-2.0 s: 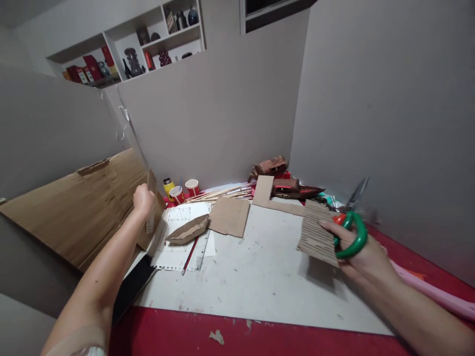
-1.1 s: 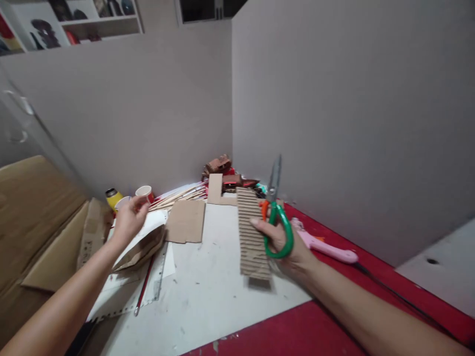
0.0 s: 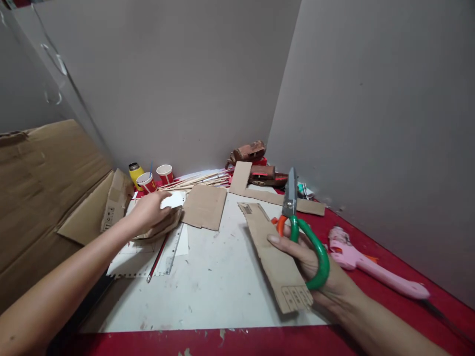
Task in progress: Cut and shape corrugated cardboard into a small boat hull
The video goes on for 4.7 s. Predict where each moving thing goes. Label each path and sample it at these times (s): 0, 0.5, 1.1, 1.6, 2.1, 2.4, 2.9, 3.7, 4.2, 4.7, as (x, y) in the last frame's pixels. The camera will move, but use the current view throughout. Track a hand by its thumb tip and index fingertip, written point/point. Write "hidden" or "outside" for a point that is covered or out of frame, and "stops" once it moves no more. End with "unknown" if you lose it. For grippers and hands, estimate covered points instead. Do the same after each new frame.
green and orange scissors: (291, 218) (296, 217) (293, 225) (322, 215) (302, 219) (295, 220) (295, 222) (280, 222) (278, 223) (283, 222)
corrugated cardboard strip: (273, 256) (273, 257) (269, 256) (226, 250) (232, 248) (233, 251) (232, 259) (241, 268) (244, 270) (252, 266)
plain cardboard boat hull: (160, 225) (176, 220) (243, 277) (259, 266) stops
left hand: (170, 211)/(174, 198) (174, 214)/(181, 210) (260, 240)/(251, 224) (236, 226)/(228, 231) (235, 235)/(220, 235) (237, 238)/(224, 235) (235, 242)/(219, 240) (231, 251)/(217, 261) (224, 280)/(239, 270) (237, 278)/(251, 271)
right hand: (268, 238)/(279, 234) (272, 235)/(270, 225) (269, 242)/(277, 241) (312, 224)/(292, 233) (296, 226)/(281, 237) (287, 227)/(276, 240) (284, 225)/(278, 241) (259, 236)/(269, 245) (260, 238)/(266, 248) (263, 233)/(271, 244)

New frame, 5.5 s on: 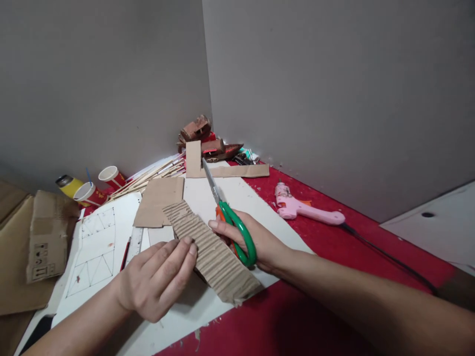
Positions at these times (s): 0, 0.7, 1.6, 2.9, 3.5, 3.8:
green and orange scissors: (220, 204) (249, 183) (263, 176) (222, 230) (220, 245) (224, 238)
corrugated cardboard strip: (211, 253) (216, 232) (231, 211) (201, 279) (194, 295) (184, 298)
plain cardboard boat hull: (211, 261) (211, 261) (205, 264) (111, 268) stops
left hand: (178, 282)/(200, 259) (198, 216)/(181, 189) (188, 249)/(175, 223) (194, 266)/(207, 251) (185, 254)/(194, 245) (178, 251)/(187, 243)
right hand: (208, 225)/(216, 231) (222, 218)/(227, 206) (235, 196)/(245, 192) (200, 260)/(211, 244) (200, 279)/(209, 260) (203, 270)/(213, 251)

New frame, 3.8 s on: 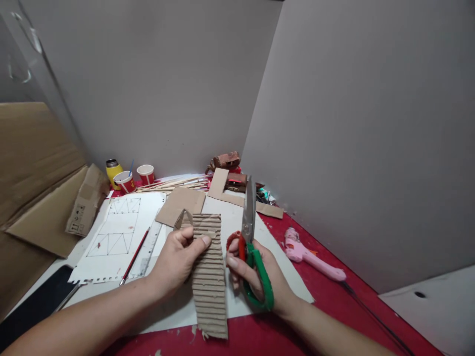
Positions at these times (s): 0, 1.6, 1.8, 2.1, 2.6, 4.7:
green and orange scissors: (248, 243) hidden (229, 265) (232, 262) (249, 226) (240, 233)
corrugated cardboard strip: (209, 275) (195, 265) (195, 265) (191, 266) (190, 241) hidden
left hand: (214, 237)/(217, 237) (204, 222)/(209, 224) (204, 223)/(207, 226) (201, 219)/(204, 217) (191, 207)/(190, 206) unknown

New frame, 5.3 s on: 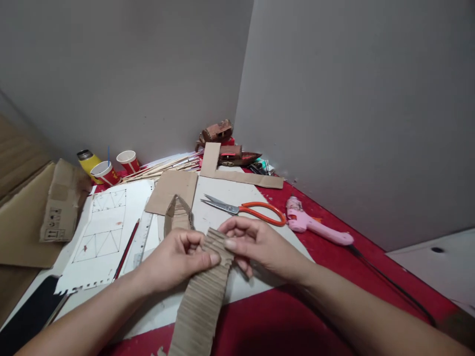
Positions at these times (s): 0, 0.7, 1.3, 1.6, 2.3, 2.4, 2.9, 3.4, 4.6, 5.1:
corrugated cardboard strip: (204, 295) (184, 227) (193, 225) (207, 239) (207, 241) (198, 229) (190, 225) stops
brown and red model boat with canopy: (233, 156) (233, 156) (233, 156) (233, 156) (233, 156) (233, 156) (230, 155) (231, 151) (239, 167) (241, 170)
left hand: (222, 254)/(224, 258) (213, 239)/(204, 255) (214, 248)/(211, 274) (224, 258)/(222, 275) (216, 247)/(203, 274) (212, 241)/(200, 266) (206, 238)/(207, 250) (205, 238)/(209, 249) (202, 234)/(203, 250) (203, 234)/(205, 250)
right hand: (222, 241)/(220, 235) (212, 266)/(215, 266) (213, 265)/(224, 281) (216, 265)/(225, 275) (222, 248)/(234, 264) (226, 233)/(235, 251) (251, 162)/(248, 153) (251, 158)/(253, 154) (278, 179)/(271, 173) (282, 181)/(274, 176)

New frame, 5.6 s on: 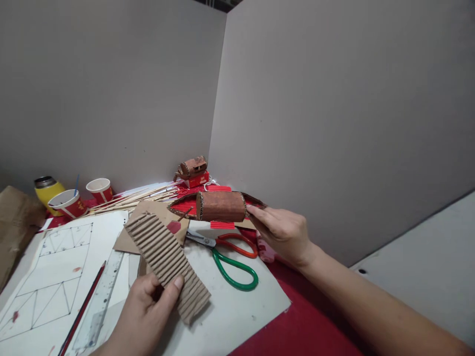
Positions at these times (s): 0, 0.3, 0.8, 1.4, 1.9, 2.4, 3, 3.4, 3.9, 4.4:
corrugated cardboard strip: (167, 265) (166, 262) (166, 263) (168, 264) (168, 264) (148, 251) (151, 253) (152, 254) (137, 254) (147, 251)
brown and red model boat with canopy: (219, 208) (220, 204) (221, 196) (210, 191) (196, 189) (201, 190) stops
L-shaped cardboard piece: (179, 228) (179, 228) (179, 228) (179, 228) (179, 228) (192, 214) (193, 207) (195, 206) (197, 211) (197, 211)
left hand: (183, 278)/(183, 299) (185, 281)/(180, 303) (186, 280)/(178, 306) (186, 278)/(183, 302) (186, 277)/(185, 299) (169, 264)/(162, 291) (170, 263)/(161, 291) (172, 263)/(163, 289) (167, 262)/(163, 285) (165, 259)/(159, 262)
right hand: (252, 215)/(246, 210) (252, 216)/(245, 212) (252, 215)/(246, 212) (233, 204)/(230, 203) (213, 195)/(214, 191) (220, 223)/(217, 216) (223, 213)/(217, 214) (222, 204)/(214, 201) (234, 249)/(235, 247) (240, 269)/(232, 256)

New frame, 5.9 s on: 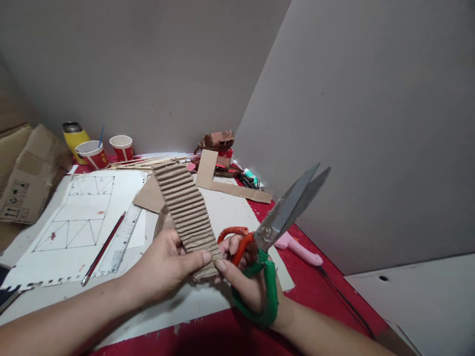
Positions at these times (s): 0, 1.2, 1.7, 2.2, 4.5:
green and orange scissors: (260, 242) (250, 236) (250, 242) (243, 258) (228, 268)
corrugated cardboard strip: (189, 220) (187, 279) (206, 284) (203, 285) (184, 277)
left hand: (220, 258)/(224, 250) (179, 236)/(198, 226) (186, 239)/(214, 226) (215, 238)/(215, 237) (196, 222)/(191, 229)
right hand: (218, 259)/(224, 259) (234, 253)/(216, 250) (218, 261)/(217, 254) (213, 275)/(214, 262) (238, 304)/(211, 285)

